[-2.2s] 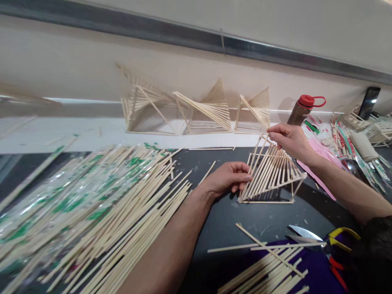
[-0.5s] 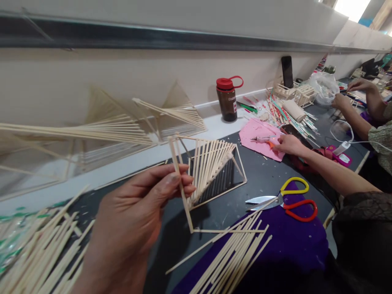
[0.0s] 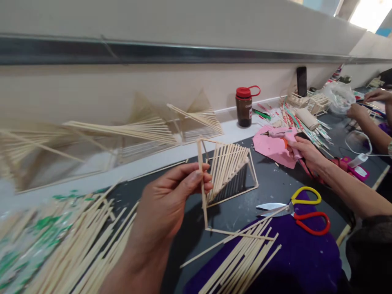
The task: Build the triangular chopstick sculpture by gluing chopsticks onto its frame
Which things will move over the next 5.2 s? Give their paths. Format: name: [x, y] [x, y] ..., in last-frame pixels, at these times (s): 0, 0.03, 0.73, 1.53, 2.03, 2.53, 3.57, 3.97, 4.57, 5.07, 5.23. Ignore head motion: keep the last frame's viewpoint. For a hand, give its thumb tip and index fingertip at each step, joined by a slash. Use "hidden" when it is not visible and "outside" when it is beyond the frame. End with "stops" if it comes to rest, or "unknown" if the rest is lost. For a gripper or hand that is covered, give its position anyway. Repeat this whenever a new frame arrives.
single wooden chopstick: [203, 184] [202, 185] [189, 184] [191, 185] [191, 185] [192, 185] [182, 196] [204, 204] [184, 195] [185, 200] [184, 199]
pink hot glue gun: [287, 137] [287, 135] [237, 125] [235, 126] [234, 126] [237, 124] [212, 148] [202, 155] [189, 151] stops
triangular chopstick sculpture in progress: [228, 170] [228, 170] [228, 170] [228, 170] [228, 170] [228, 170] [228, 170] [228, 170] [228, 170] [239, 169] [234, 167]
left hand: [209, 171]/[206, 168] [209, 171]/[205, 168] [194, 167]/[196, 167] [196, 167]/[200, 168] [196, 168]/[200, 168] [198, 167]/[201, 168] [226, 188]/[220, 177] [236, 192]/[234, 193] [217, 185]/[219, 180] [220, 188]/[222, 178] [220, 188]/[224, 182]
right hand: [287, 143]/[289, 147] [287, 142]/[289, 145] [238, 141]/[239, 139] [237, 138]/[240, 137] [234, 138]/[240, 138] [238, 133]/[239, 136] [227, 166]/[213, 152] unknown

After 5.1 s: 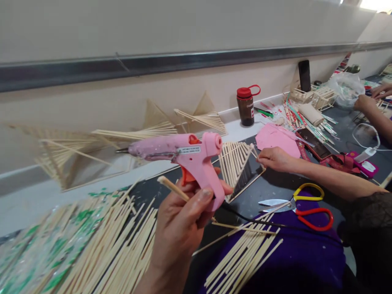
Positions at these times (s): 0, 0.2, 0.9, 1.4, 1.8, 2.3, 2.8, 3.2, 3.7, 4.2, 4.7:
single wooden chopstick: [183, 196] [181, 195] [186, 196] [180, 192] [190, 192] [199, 191] [211, 196] [214, 195] [215, 193] stops
pink hot glue gun: [187, 152] [186, 151] [189, 153] [185, 154] [198, 159] [208, 159] [212, 164] [215, 164] [221, 162] stops
translucent glue stick: [297, 137] [297, 137] [283, 119] [281, 67] [267, 135] [271, 153] [279, 157] [285, 158] [303, 155] stops
triangular chopstick sculpture in progress: [238, 167] [232, 165] [230, 163] stops
left hand: [215, 185]/[219, 176] [214, 185]/[221, 180] [217, 185]/[218, 181] [208, 188]/[217, 176] [199, 189]/[222, 179] [215, 193]/[232, 179] [228, 196]/[238, 193] [232, 193]/[238, 186] [230, 192]/[240, 179] [231, 190]/[240, 177] [233, 190]/[240, 178]
right hand: [259, 161]/[259, 166] [250, 176]/[248, 177] [272, 115]/[273, 115] [280, 77]/[282, 84] [277, 139]/[268, 139] [273, 155]/[265, 150] [281, 162]/[273, 159] [283, 163]/[274, 162] [282, 161]/[273, 158] stops

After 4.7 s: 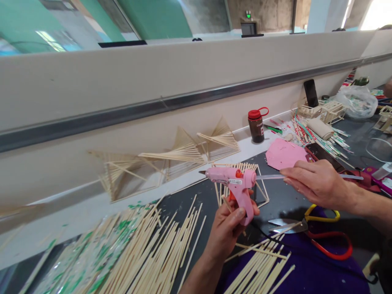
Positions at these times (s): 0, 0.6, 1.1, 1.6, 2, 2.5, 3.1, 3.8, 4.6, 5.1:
single wooden chopstick: [230, 208] [241, 215] [246, 220] [252, 224] [250, 217] [251, 220] [252, 221] [248, 219] [258, 288] [225, 260]
pink hot glue gun: [235, 180] [242, 185] [245, 188] [250, 191] [249, 187] [251, 186] [254, 186] [247, 182] [246, 202] [272, 198]
translucent glue stick: [303, 176] [305, 183] [303, 185] [304, 191] [299, 186] [299, 183] [301, 188] [290, 182] [282, 194] [297, 171]
left hand: [244, 208]/[251, 195] [254, 213]/[257, 207] [259, 216]/[263, 216] [263, 220]/[265, 230] [261, 215]/[266, 208] [262, 217]/[267, 217] [264, 223]/[263, 228] [263, 215]/[264, 210] outside/[272, 290] [225, 264]/[236, 257]
right hand: [287, 181]/[282, 176] [288, 187]/[283, 185] [286, 189]/[282, 186] [282, 191]/[286, 201] [277, 187]/[272, 182] [284, 187]/[281, 185] [281, 188]/[286, 196] [282, 216]/[276, 211] [250, 213]/[251, 215] [276, 212]/[284, 205]

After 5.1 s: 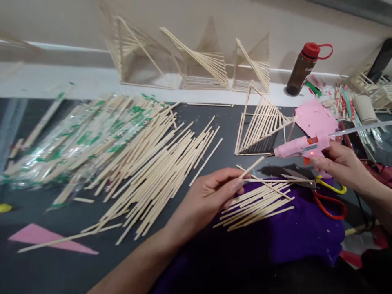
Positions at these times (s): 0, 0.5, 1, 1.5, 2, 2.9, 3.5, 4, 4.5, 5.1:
pink hot glue gun: [306, 147] [310, 151] [301, 156] [298, 153] [302, 155] [323, 145] [326, 139] [322, 142] [319, 142] [320, 147]
translucent glue stick: [361, 128] [362, 138] [352, 140] [351, 141] [355, 142] [386, 144] [382, 139] [384, 138] [386, 141] outside
left hand: [244, 179]/[249, 179] [254, 170]/[255, 168] [248, 175]/[250, 172] [251, 173]/[254, 171] [250, 172]/[251, 170] [263, 167]/[260, 168] [262, 167]/[258, 168] [259, 166]/[257, 167] [258, 168]/[257, 169] [257, 169]/[254, 169]
right hand: [310, 159]/[312, 159] [313, 160]/[323, 166] [304, 166]/[312, 168] [300, 163]/[308, 166] [305, 164]/[313, 167] [320, 157]/[318, 161] [320, 146]/[310, 151] [319, 154]/[311, 158] [317, 155]/[315, 165] [318, 159]/[318, 169]

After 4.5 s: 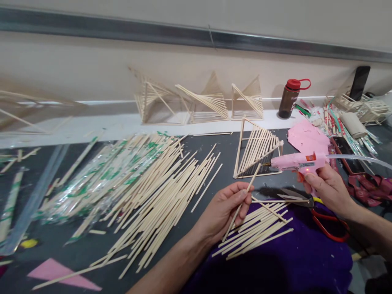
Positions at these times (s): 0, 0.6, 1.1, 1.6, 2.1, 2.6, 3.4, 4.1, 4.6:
single wooden chopstick: [241, 203] [241, 199] [242, 173] [249, 156] [228, 156] [235, 152] [236, 148] stops
pink hot glue gun: [304, 163] [304, 167] [324, 136] [316, 144] [311, 154] [309, 163] stops
translucent glue stick: [359, 158] [369, 162] [372, 157] [363, 172] [366, 171] [348, 165] hidden hidden hidden
left hand: [251, 191]/[252, 192] [250, 193]/[248, 192] [252, 177]/[245, 171] [257, 158]/[250, 149] [239, 149]/[233, 144] [244, 143]/[235, 142] [243, 142]/[237, 141] stops
right hand: [305, 174]/[307, 183] [306, 177]/[309, 187] [324, 140]/[325, 143] [312, 147]/[315, 149] [316, 159]/[318, 160] [296, 131]/[290, 132] [246, 120]/[240, 120] [244, 119]/[238, 118] [243, 119]/[240, 121]

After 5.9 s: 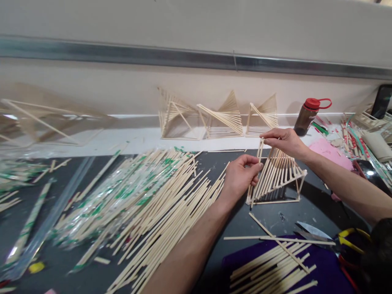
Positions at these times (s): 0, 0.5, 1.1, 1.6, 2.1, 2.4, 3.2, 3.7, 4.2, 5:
left hand: [263, 165]/[258, 164] [263, 164]/[259, 164] [263, 164]/[258, 164] [264, 164]/[260, 165] [262, 169]/[260, 166] [262, 171]/[258, 169] [252, 199]/[257, 190] stops

